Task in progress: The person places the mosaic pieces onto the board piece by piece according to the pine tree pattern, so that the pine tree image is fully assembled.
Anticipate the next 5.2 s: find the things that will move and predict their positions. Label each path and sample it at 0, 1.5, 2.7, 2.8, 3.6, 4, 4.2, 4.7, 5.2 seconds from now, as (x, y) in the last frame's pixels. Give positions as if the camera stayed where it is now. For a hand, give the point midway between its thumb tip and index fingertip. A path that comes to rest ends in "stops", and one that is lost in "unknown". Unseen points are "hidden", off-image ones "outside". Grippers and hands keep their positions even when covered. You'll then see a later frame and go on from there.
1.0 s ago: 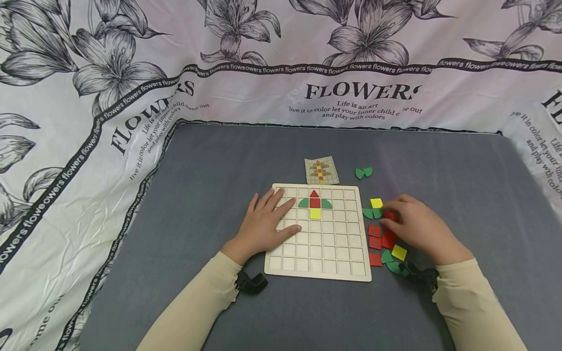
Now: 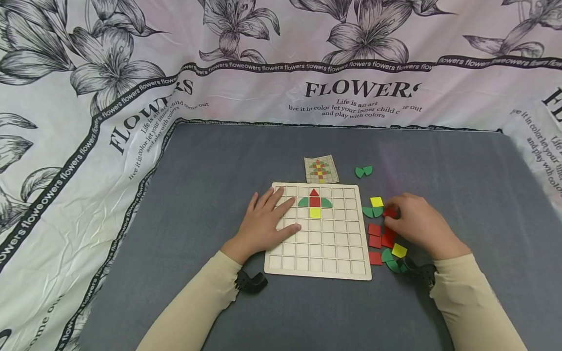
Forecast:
red square tile: (391, 212) (313, 207) (303, 212) stops
right hand: (388, 213) (314, 210) (304, 216) (305, 214) (334, 217) (354, 218) (362, 221) (374, 232) (373, 233)

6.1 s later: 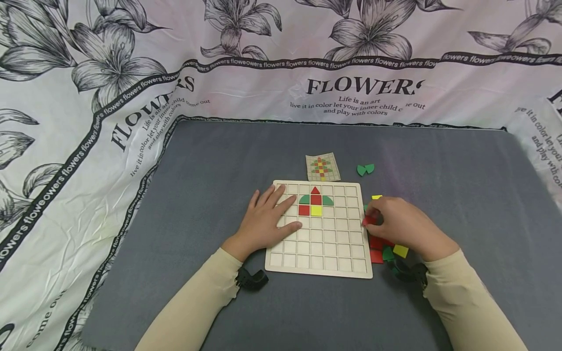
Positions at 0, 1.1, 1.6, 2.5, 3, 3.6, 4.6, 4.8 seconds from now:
red square tile: (369, 221) (333, 210) (330, 212) stops
right hand: (369, 224) (336, 214) (332, 214) (330, 214) (333, 215) (353, 201) (371, 210) (370, 209)

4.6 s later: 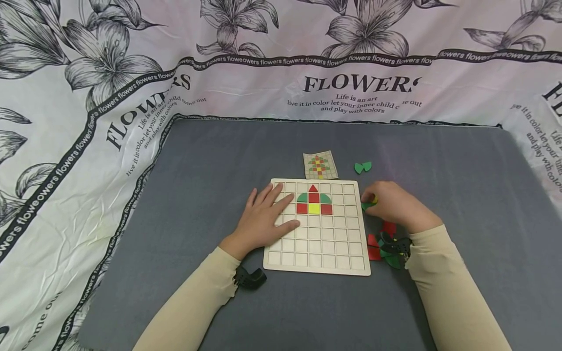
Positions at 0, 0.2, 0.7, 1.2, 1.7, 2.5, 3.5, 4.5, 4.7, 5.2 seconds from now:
green quarter-circle tile: (366, 206) (366, 205) (365, 201) (352, 202) (340, 203) (301, 205) (290, 208) stops
right hand: (368, 207) (368, 206) (366, 203) (359, 203) (345, 201) (305, 204) (295, 207) (294, 207) (294, 208) (300, 209)

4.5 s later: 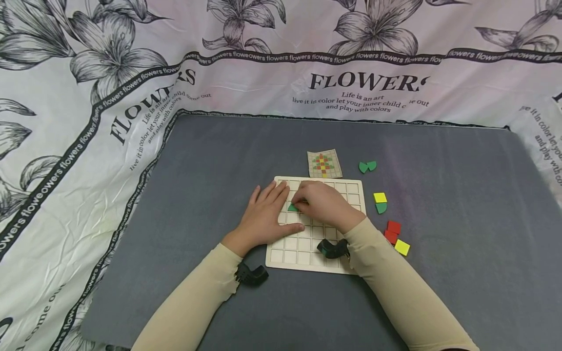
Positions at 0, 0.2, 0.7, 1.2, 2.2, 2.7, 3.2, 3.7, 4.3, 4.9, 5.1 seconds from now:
green quarter-circle tile: (381, 208) (381, 208) (381, 208) (381, 208) (381, 208) (380, 206) (381, 209) (373, 208) (351, 204) (341, 208) (341, 208)
right hand: (297, 206) (298, 206) (303, 207) (324, 206) (373, 209) (384, 208) (385, 211) (376, 207) (354, 202) (345, 206) (344, 207)

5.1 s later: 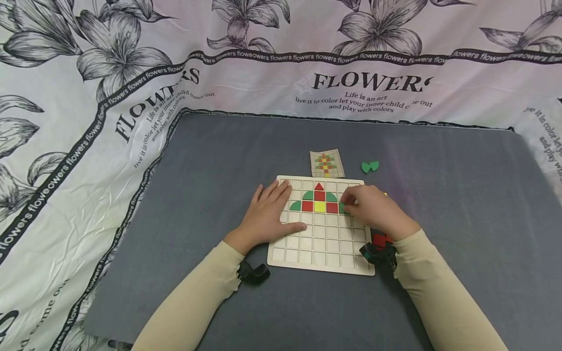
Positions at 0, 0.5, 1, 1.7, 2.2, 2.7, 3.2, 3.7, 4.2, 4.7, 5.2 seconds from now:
red square tile: (395, 229) (395, 229) (395, 229) (395, 229) (395, 229) (395, 229) (395, 229) (387, 219) (380, 210) (339, 208) (323, 209)
right hand: (346, 207) (346, 209) (352, 213) (376, 202) (388, 206) (390, 212) (394, 225) (397, 228) (377, 214) (340, 212) (327, 214)

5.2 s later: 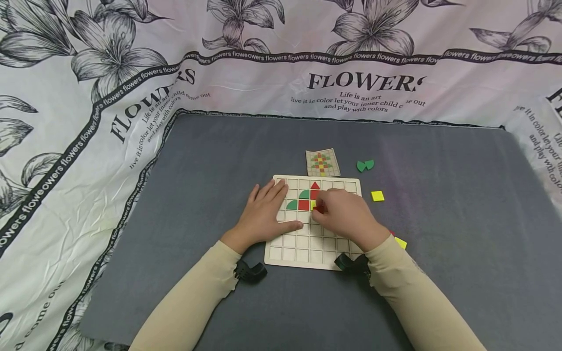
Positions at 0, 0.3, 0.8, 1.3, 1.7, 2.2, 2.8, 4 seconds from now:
right hand: (323, 212) (319, 214) (321, 217) (321, 217) (321, 217) (334, 209) (360, 206) (388, 251)

